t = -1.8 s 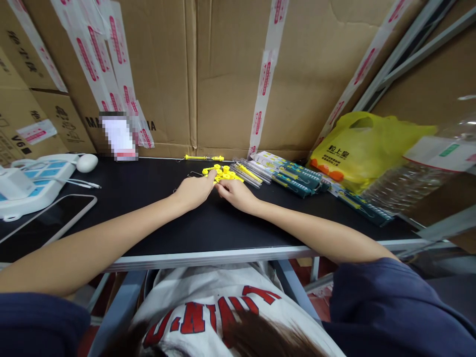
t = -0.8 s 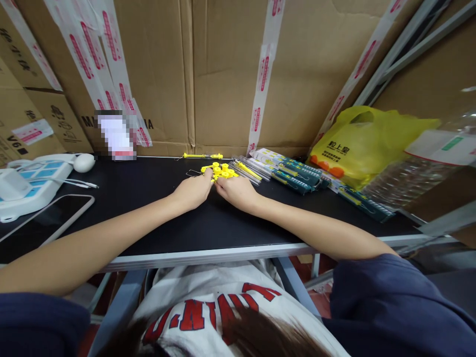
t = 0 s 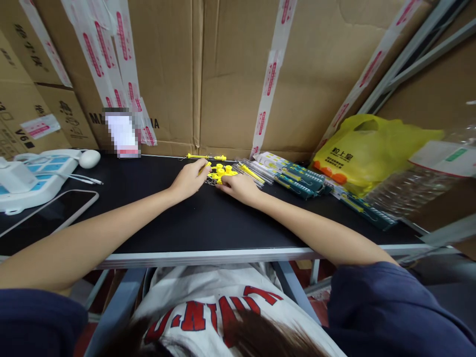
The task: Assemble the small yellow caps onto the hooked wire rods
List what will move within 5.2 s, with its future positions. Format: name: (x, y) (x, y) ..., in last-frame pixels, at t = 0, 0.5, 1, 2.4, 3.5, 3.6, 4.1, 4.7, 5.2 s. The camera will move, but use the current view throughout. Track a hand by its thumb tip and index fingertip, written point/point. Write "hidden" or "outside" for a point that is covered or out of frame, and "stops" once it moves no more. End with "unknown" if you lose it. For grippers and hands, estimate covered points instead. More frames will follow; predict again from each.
yellow rod with metal tip: (206, 168) (202, 179) (206, 191) (216, 167) (208, 177) (208, 177) (215, 175) (250, 168) hidden
left hand: (210, 168)/(209, 173) (214, 165)/(216, 169) (227, 177)/(225, 167) (217, 161)/(216, 163) (212, 166)/(215, 165) (211, 166)/(213, 165) (214, 165)/(216, 162) (218, 187)/(219, 193) (217, 182)/(216, 188)
right hand: (217, 186)/(224, 189) (226, 171)/(229, 178) (215, 180)/(218, 175) (219, 174)/(222, 178) (221, 184)/(217, 178) (222, 180)/(219, 177) (215, 183)/(220, 188) (256, 170)/(259, 171) (237, 168)/(241, 174)

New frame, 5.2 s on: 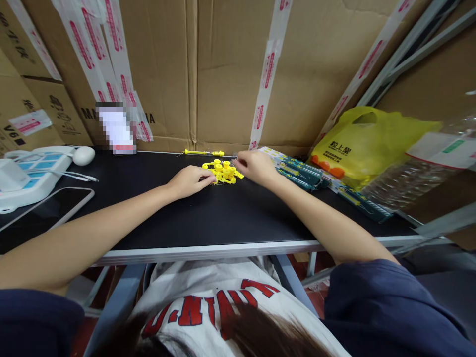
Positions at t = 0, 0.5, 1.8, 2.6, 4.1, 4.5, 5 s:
yellow rod with caps and wire hook: (204, 153) (204, 153) (207, 178) (207, 177) (205, 180) (206, 179) (203, 175)
left hand: (214, 178)/(213, 184) (208, 164)/(212, 160) (206, 185)/(215, 174) (207, 185)/(215, 173) (206, 183)/(213, 174) (205, 183)/(214, 173) (203, 179)/(212, 169)
right hand: (234, 163)/(238, 169) (213, 195)/(220, 198) (220, 167)/(223, 182) (219, 168)/(221, 185) (216, 174)/(222, 185) (220, 176)/(224, 183) (216, 167)/(222, 183)

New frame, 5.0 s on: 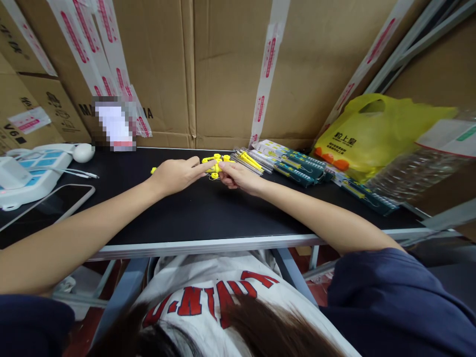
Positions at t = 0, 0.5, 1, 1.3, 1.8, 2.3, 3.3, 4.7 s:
right hand: (215, 161)/(222, 177) (217, 174)/(223, 176) (216, 180)/(222, 176) (217, 173)/(224, 180) (216, 181)/(222, 176) stops

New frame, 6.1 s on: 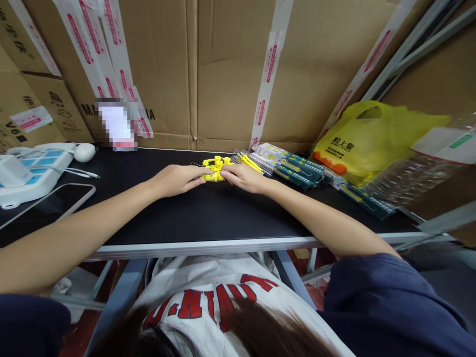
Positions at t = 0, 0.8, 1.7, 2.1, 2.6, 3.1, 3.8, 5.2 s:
right hand: (219, 175)/(223, 181) (220, 173)/(222, 184) (218, 181)/(223, 176) (219, 171)/(218, 172) (225, 175)/(226, 172) (227, 180)/(226, 178) (214, 178)/(216, 172) (213, 181)/(219, 176)

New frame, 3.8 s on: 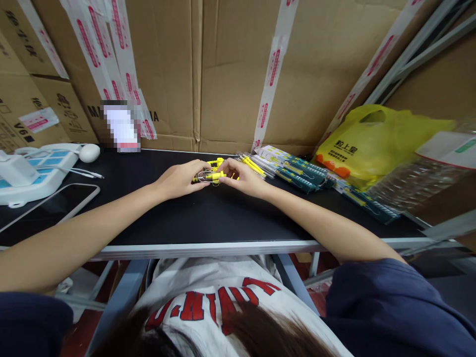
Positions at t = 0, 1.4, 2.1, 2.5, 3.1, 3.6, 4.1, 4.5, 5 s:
left hand: (208, 184)/(210, 171) (212, 182)/(216, 170) (213, 182)/(217, 165) (204, 179)/(217, 161) (203, 175)/(218, 169) (207, 179)/(217, 164) (207, 179)/(217, 165) (209, 178)/(219, 162) (214, 182)/(215, 171)
right hand: (217, 180)/(219, 174) (216, 183)/(222, 178) (213, 180)/(219, 178) (214, 177)/(223, 178) (217, 170)/(220, 175) (219, 178)/(221, 183) (218, 180)/(220, 183) (221, 171)/(226, 172) (218, 172)/(222, 174)

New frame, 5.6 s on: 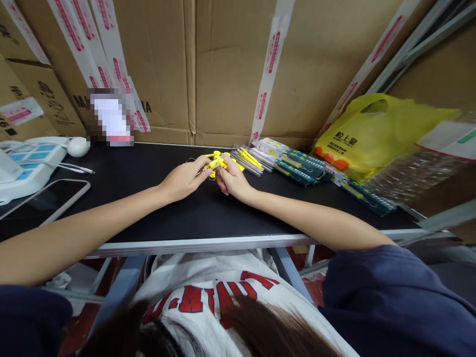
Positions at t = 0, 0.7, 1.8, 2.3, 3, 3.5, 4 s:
yellow rod with caps and wire hook: (208, 168) (209, 163) (205, 169) (206, 168) (197, 169) (199, 168) (205, 167)
left hand: (212, 171)/(210, 170) (213, 166)/(213, 157) (208, 173)/(213, 163) (209, 171)/(207, 165) stops
right hand: (214, 160)/(218, 170) (216, 159)/(219, 163) (210, 167)/(213, 169) (212, 166)/(212, 168) (209, 168)/(212, 170) (205, 168)/(214, 172) (212, 165)/(216, 171)

